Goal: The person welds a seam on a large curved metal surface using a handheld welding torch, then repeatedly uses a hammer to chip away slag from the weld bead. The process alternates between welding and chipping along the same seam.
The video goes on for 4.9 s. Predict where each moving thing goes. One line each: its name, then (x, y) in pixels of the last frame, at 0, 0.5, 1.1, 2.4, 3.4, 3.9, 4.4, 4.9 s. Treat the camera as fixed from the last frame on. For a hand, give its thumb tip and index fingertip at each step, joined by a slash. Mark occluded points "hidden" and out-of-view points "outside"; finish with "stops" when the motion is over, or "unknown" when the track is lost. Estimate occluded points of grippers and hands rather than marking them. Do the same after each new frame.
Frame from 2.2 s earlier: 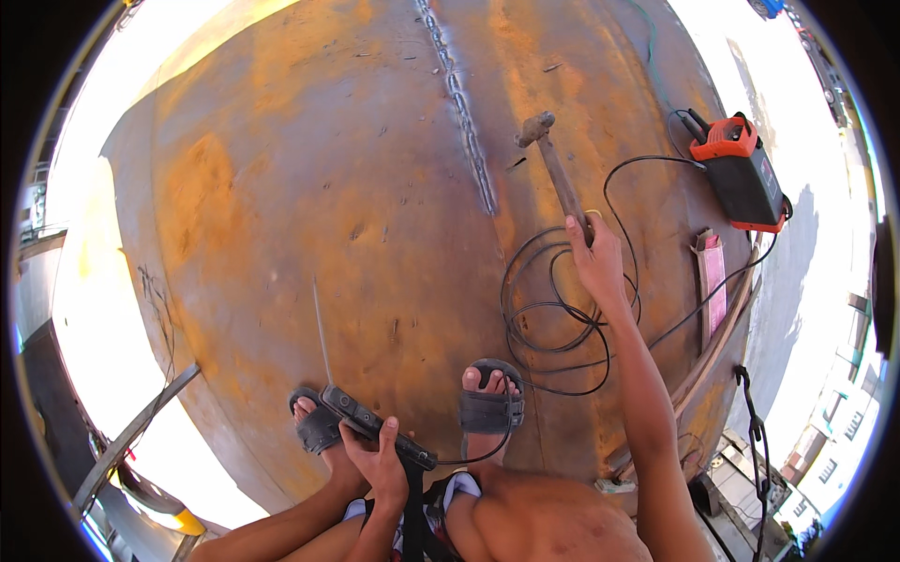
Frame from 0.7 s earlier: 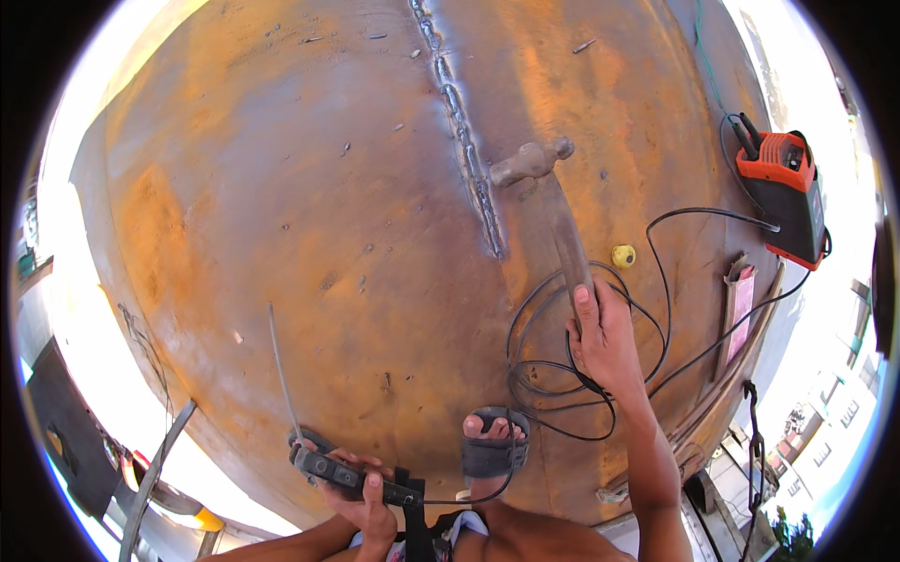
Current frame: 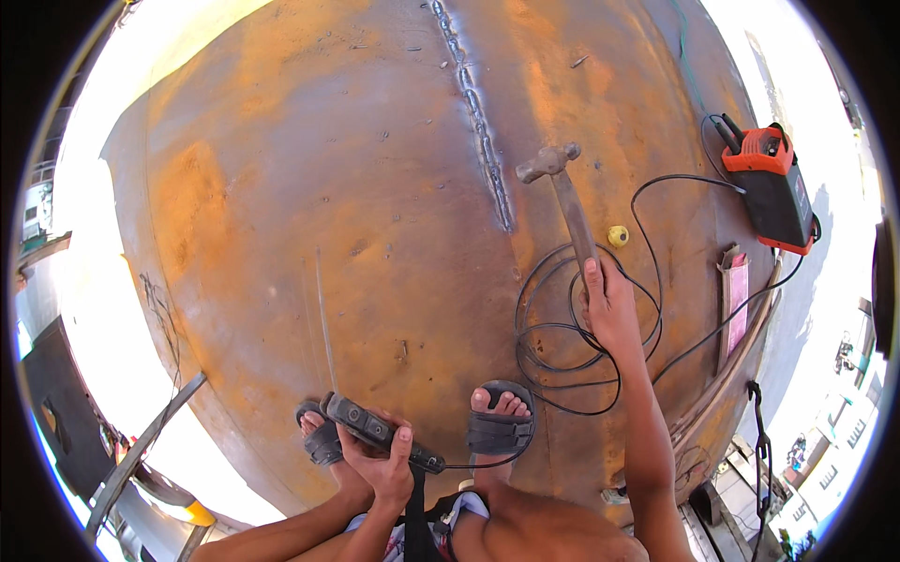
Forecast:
ball-peen hammer: (572, 215) (601, 241) stops
black welding electrode holder with rod: (374, 429) (492, 324) (524, 300) (525, 301) (528, 301) (527, 299) (527, 298) (531, 305)
left hand: (401, 425)/(366, 408) (490, 335)/(480, 328) (505, 334)/(489, 296) (507, 342)/(485, 301) unknown
right hand: (584, 257)/(581, 283) (523, 348)/(530, 314) (522, 328)/(543, 292) (523, 330)/(544, 298) stops

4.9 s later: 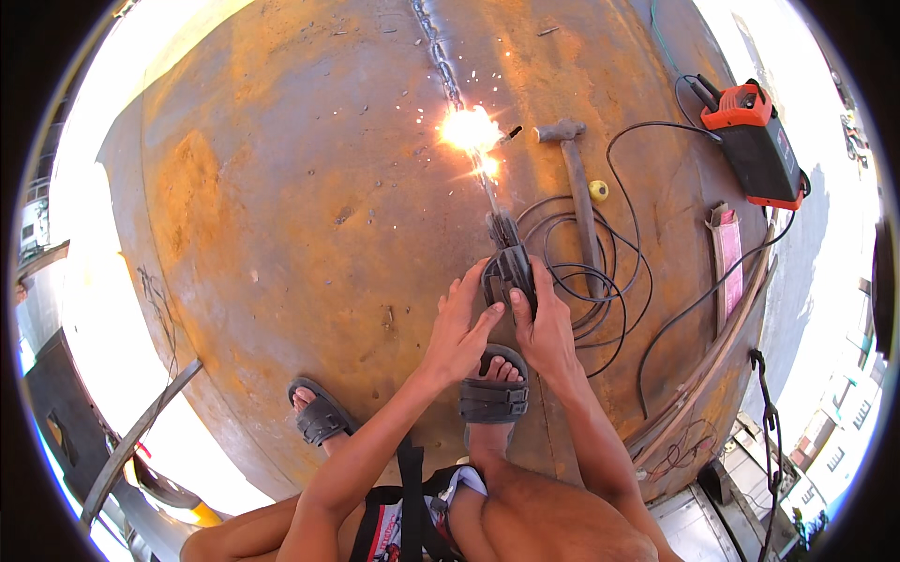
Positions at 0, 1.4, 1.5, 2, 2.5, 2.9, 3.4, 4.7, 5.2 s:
ball-peen hammer: (579, 191) (579, 191) (579, 191) (579, 191) (579, 191) (579, 191) (579, 191) (528, 161) (532, 155)
black welding electrode holder with rod: (515, 261) (514, 255) (514, 256) (514, 254) (518, 259) (514, 257) (518, 263) (439, 354) (423, 349)
left hand: (499, 306)/(481, 262) (504, 311)/(480, 265) (504, 311)/(481, 264) (505, 312)/(484, 263) (510, 317)/(489, 267) (510, 314)/(489, 266) (507, 313)/(489, 273) (462, 349)/(433, 343) (443, 343)/(423, 338)
right hand: (512, 289)/(529, 256) (515, 285)/(532, 249) (515, 284)/(533, 248) (514, 287)/(535, 251) (514, 289)/(536, 255) (513, 287)/(533, 254) (514, 291)/(533, 259) (538, 197)/(548, 160) (538, 191)/(550, 150)

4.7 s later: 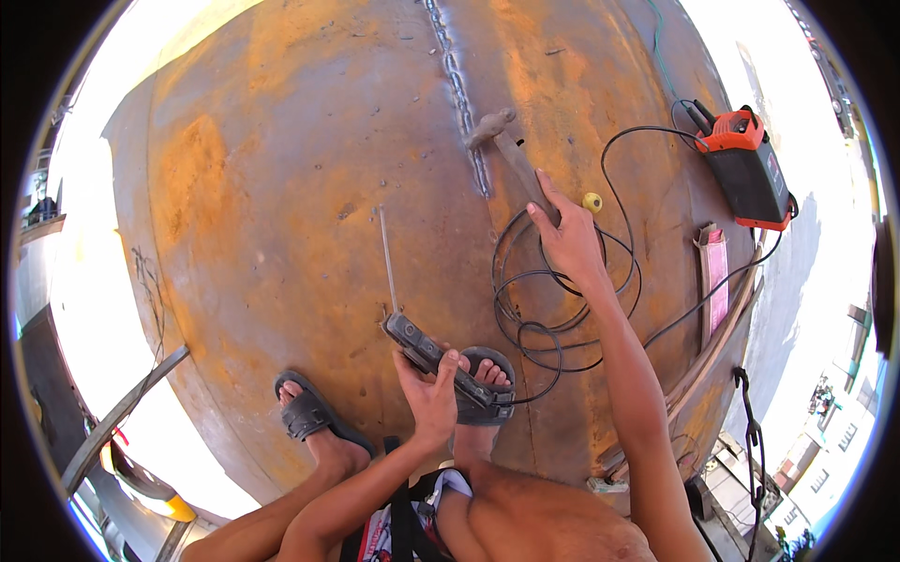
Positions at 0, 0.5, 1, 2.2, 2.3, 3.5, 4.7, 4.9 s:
ball-peen hammer: (525, 173) (530, 167) (532, 167) (515, 179) (522, 178) (547, 246) (507, 109) (512, 141)
black welding electrode holder with rod: (429, 353) (414, 348) (414, 343) (413, 337) (415, 335) (409, 337) (424, 332) (413, 335)
left hand: (452, 349)/(424, 342) (433, 342)/(414, 337) (433, 339)/(414, 332) (432, 333)/(414, 329) (433, 333)/(414, 328) (431, 335)/(411, 330) (447, 328)/(419, 329) (441, 331)/(413, 330)
right hand: (532, 207)/(544, 173) (533, 201)/(546, 163) (531, 203)/(547, 166) (528, 217)/(537, 176) (529, 217)/(540, 177) (562, 282)/(565, 245) (516, 140)/(524, 108) (526, 169)/(533, 135)

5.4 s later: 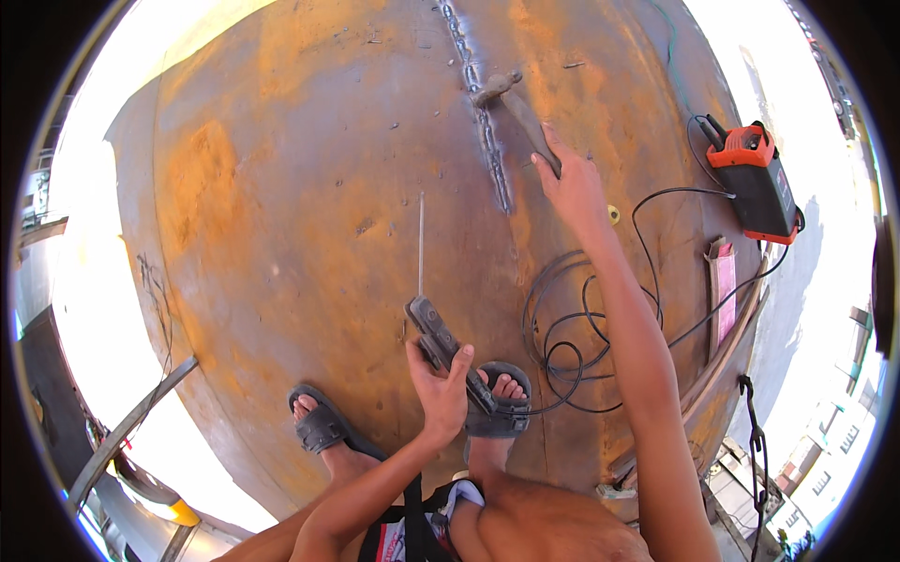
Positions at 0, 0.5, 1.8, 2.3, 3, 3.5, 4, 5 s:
ball-peen hammer: (532, 128) (559, 142) (534, 150) (563, 136) (543, 140) (564, 136) (555, 144) (584, 159)
black welding electrode holder with rod: (442, 343) (434, 343) (433, 343) (434, 342) (435, 341) (433, 337) (436, 338) (465, 333)
right hand: (536, 159)/(545, 126) (563, 179)/(580, 150) (548, 183)/(562, 149) (557, 175)/(578, 147) (546, 178)/(561, 147) (543, 181)/(562, 151) (540, 177)/(556, 153) (584, 182)/(600, 153)

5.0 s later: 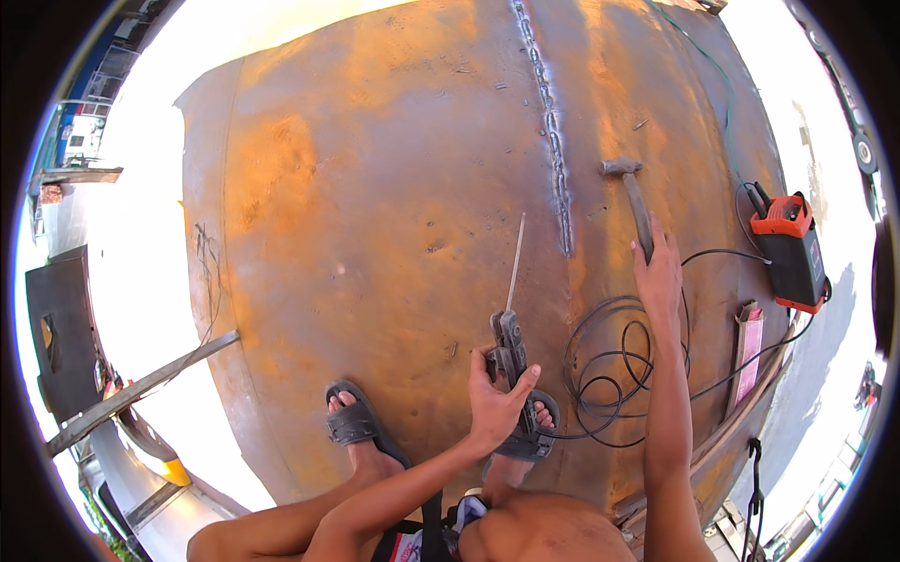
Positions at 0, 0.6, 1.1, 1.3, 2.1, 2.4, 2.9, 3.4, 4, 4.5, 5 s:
ball-peen hammer: (640, 215) (635, 241) stops
black welding electrode holder with rod: (512, 358) (558, 338) (706, 543) (717, 545) (707, 358) (597, 352) (584, 353) (579, 348) stops
coiled black welding cable: (615, 368) (615, 368) (615, 368) (615, 368) (659, 391) (664, 382) stops
left hand: (531, 364)/(504, 353) (591, 341)/(561, 326) outside/(686, 554) outside/(692, 545) (632, 440)/(629, 427) (564, 396)/(557, 376) (561, 379)/(562, 355) (546, 365)/(551, 346) stops
right hand: (636, 236)/(654, 211) (599, 426)/(643, 367) outside/(725, 528) (693, 561)/(726, 528) (702, 407)/(718, 365) (597, 374)/(613, 342) (584, 384)/(602, 355) (579, 383)/(599, 353) stops

